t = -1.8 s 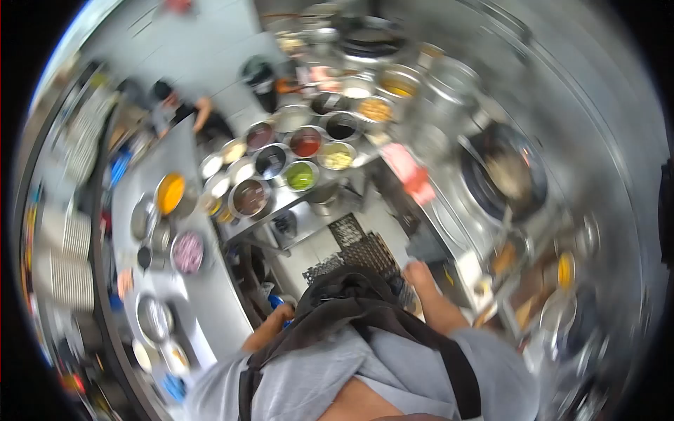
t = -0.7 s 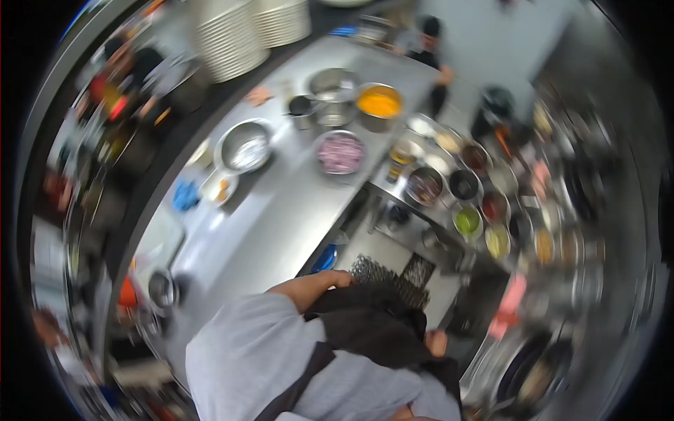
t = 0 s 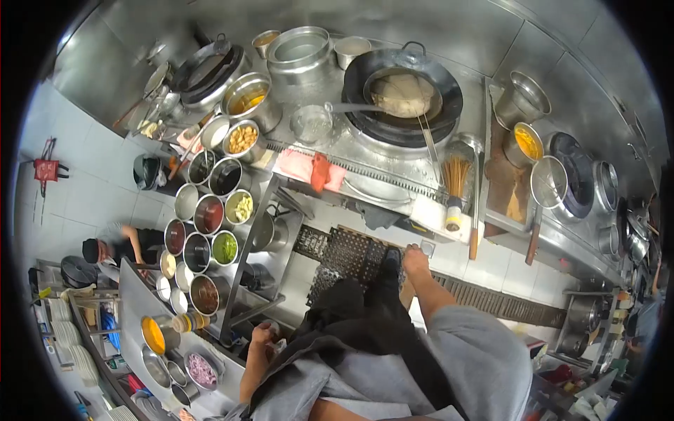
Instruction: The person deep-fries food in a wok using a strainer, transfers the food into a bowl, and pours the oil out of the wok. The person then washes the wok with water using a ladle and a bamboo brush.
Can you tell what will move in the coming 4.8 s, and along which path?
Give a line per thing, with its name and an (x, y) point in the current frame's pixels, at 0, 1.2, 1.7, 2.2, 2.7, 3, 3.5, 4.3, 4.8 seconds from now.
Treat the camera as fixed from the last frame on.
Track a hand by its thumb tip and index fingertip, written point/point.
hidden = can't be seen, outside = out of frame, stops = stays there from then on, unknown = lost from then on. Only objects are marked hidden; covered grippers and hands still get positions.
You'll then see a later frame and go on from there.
perforated steel skimmer with tubular handle: (379, 107) (379, 107) (379, 107) (384, 107) (392, 104) (389, 102) (379, 104) (384, 102) (387, 102)
large mesh strainer with wire handle: (411, 103) (411, 103) (411, 103) (416, 88) (437, 74) (435, 76) (447, 79) (449, 85) (424, 81)
left hand: (275, 330)/(273, 324) (290, 335)/(286, 329) (304, 191)/(312, 192) (333, 98)/(344, 106) (362, 102)/(368, 110) (370, 107)/(364, 108) (362, 115)/(362, 116) (373, 108)/(374, 113) (375, 107)/(375, 111)
right hand: (408, 257)/(409, 251) (417, 253)/(420, 247) (435, 186)/(435, 177) (447, 149)/(448, 134) (455, 144)/(456, 139) (458, 159)/(456, 154) (466, 180)/(460, 174) (466, 183)/(460, 178) (456, 166)/(451, 162)

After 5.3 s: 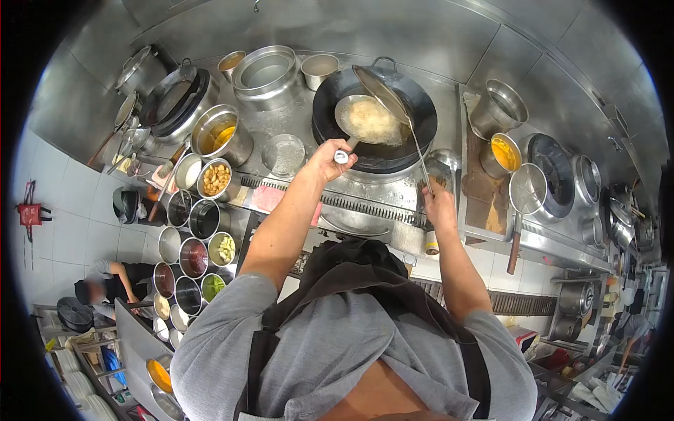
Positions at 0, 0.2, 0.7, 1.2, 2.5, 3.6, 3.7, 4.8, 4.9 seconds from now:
large mesh strainer with wire handle: (389, 102) (392, 103) (388, 93) (375, 116) (381, 120) stops
steel ladle with wooden handle: (453, 184) (453, 184) (453, 184) (453, 184) (474, 182) (243, 85) (242, 85) (409, 186) (433, 189)
left hand: (349, 146)/(348, 148) (349, 147)/(349, 148) (347, 148)/(346, 150) (343, 147)/(343, 150) (322, 222)/(318, 218) (272, 314)/(275, 319) (271, 312)/(275, 317) (306, 330)/(307, 330) (306, 325)/(306, 324)
right hand: (429, 193)/(427, 183) (428, 188)/(427, 179) (430, 183)/(430, 172) (409, 191)/(410, 175) (468, 236)/(471, 237) (254, 105)/(257, 104) (253, 104)/(255, 103) (458, 248)/(444, 240) (470, 253)/(459, 242)

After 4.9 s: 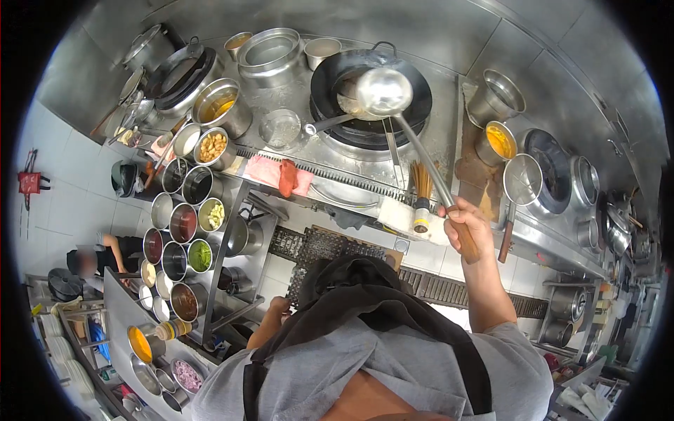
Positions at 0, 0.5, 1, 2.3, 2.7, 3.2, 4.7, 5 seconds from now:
steel ladle with wooden handle: (415, 142) (436, 135) (446, 194) (436, 202) stops
left hand: (289, 300)/(290, 300) (274, 300)/(275, 299) (262, 311)/(262, 311) (264, 303)/(265, 306) (263, 308)/(265, 311) stops
right hand: (455, 212)/(444, 202) (429, 189)/(440, 172) (438, 246)/(448, 230) (373, 341)/(377, 341) (373, 332)/(376, 331) (376, 327)/(376, 326) (371, 317)/(372, 317) (372, 317)/(373, 317)

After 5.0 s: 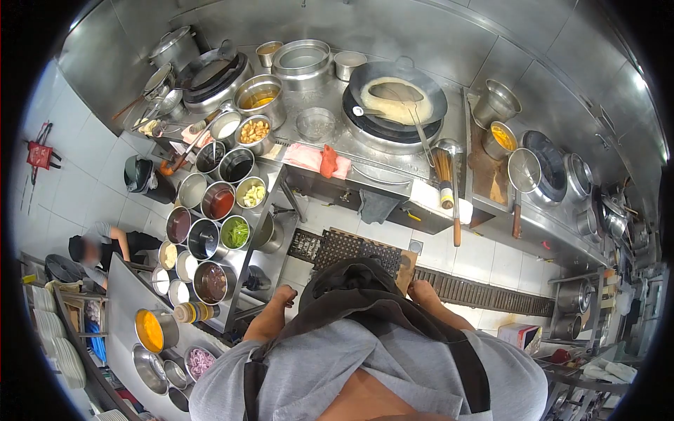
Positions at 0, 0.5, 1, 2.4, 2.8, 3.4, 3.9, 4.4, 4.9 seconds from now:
large mesh strainer with wire handle: (401, 97) (401, 97) (401, 97) (401, 97) (401, 97) (401, 97) (407, 95) (432, 82) (434, 79)
left hand: (294, 295)/(294, 296) (293, 296)/(293, 297) (294, 296)/(293, 297) (304, 287)/(303, 289) (323, 252)/(322, 252) (339, 218)/(341, 221) (362, 101)/(368, 108) (387, 103)/(385, 105) (381, 106)/(379, 107)
right hand: (410, 288)/(410, 289) (411, 286)/(410, 287) (412, 285)/(411, 286) (415, 267)/(415, 268) (424, 241)/(424, 243) (445, 171)/(444, 168) (440, 137)/(440, 124) (456, 136)/(458, 128) (461, 141)/(459, 133)

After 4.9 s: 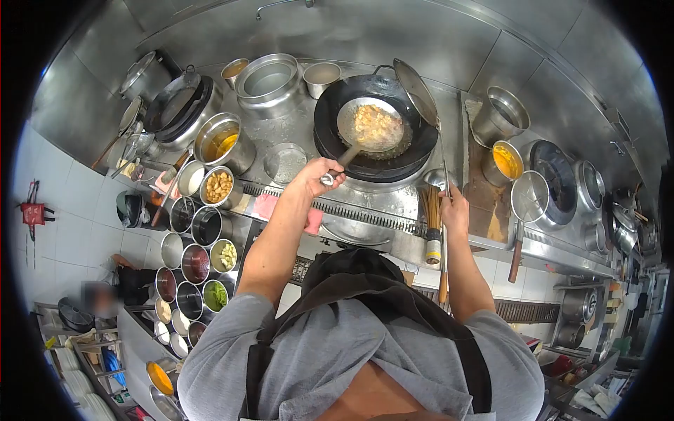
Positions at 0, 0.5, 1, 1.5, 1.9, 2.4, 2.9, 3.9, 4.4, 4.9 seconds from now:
large mesh strainer with wire handle: (420, 100) (420, 104) (414, 104) (391, 115) (379, 131) stops
left hand: (341, 167)/(339, 167) (344, 161)/(343, 163) (343, 159)/(342, 161) (332, 169)/(332, 172) (315, 181)/(319, 193) (264, 299)/(265, 294) (279, 276)/(276, 273) (312, 317)/(314, 321) (319, 388)/(324, 387) (288, 411)/(280, 410)
right hand: (448, 198)/(448, 184) (449, 199)/(449, 186) (442, 192)/(444, 182) (430, 192)/(431, 177) (415, 229)/(417, 218) (404, 266)/(409, 265) (401, 268)/(405, 269) (395, 280)/(401, 280) (366, 300)/(372, 294) (325, 344)/(335, 334)

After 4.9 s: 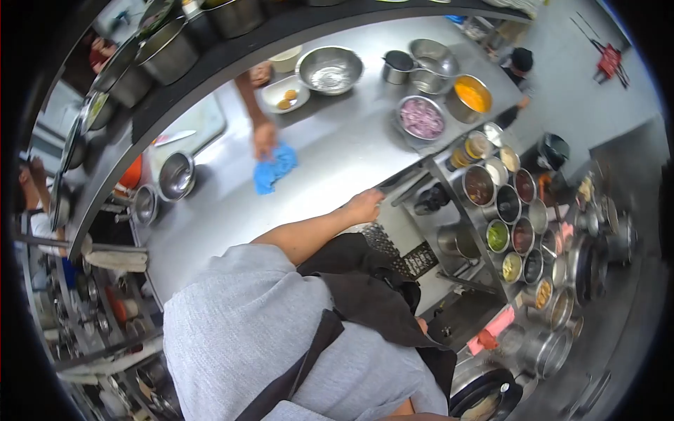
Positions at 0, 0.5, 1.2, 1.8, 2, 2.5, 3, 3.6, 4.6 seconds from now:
left hand: (374, 212)/(380, 202) (360, 200)/(365, 178) (357, 198)/(363, 178) (365, 207)/(376, 189) (370, 205)/(383, 189) (420, 279)/(424, 277) (434, 340)/(435, 338) (443, 326)/(442, 325) (401, 339)/(402, 339)
right hand: (413, 312)/(412, 324) (413, 305)/(413, 311) (412, 295)/(414, 299) (413, 326)/(412, 327) (404, 340)/(403, 341) (389, 374)/(386, 374) (370, 398)/(366, 397) (366, 362)/(363, 359) (279, 357)/(277, 352)

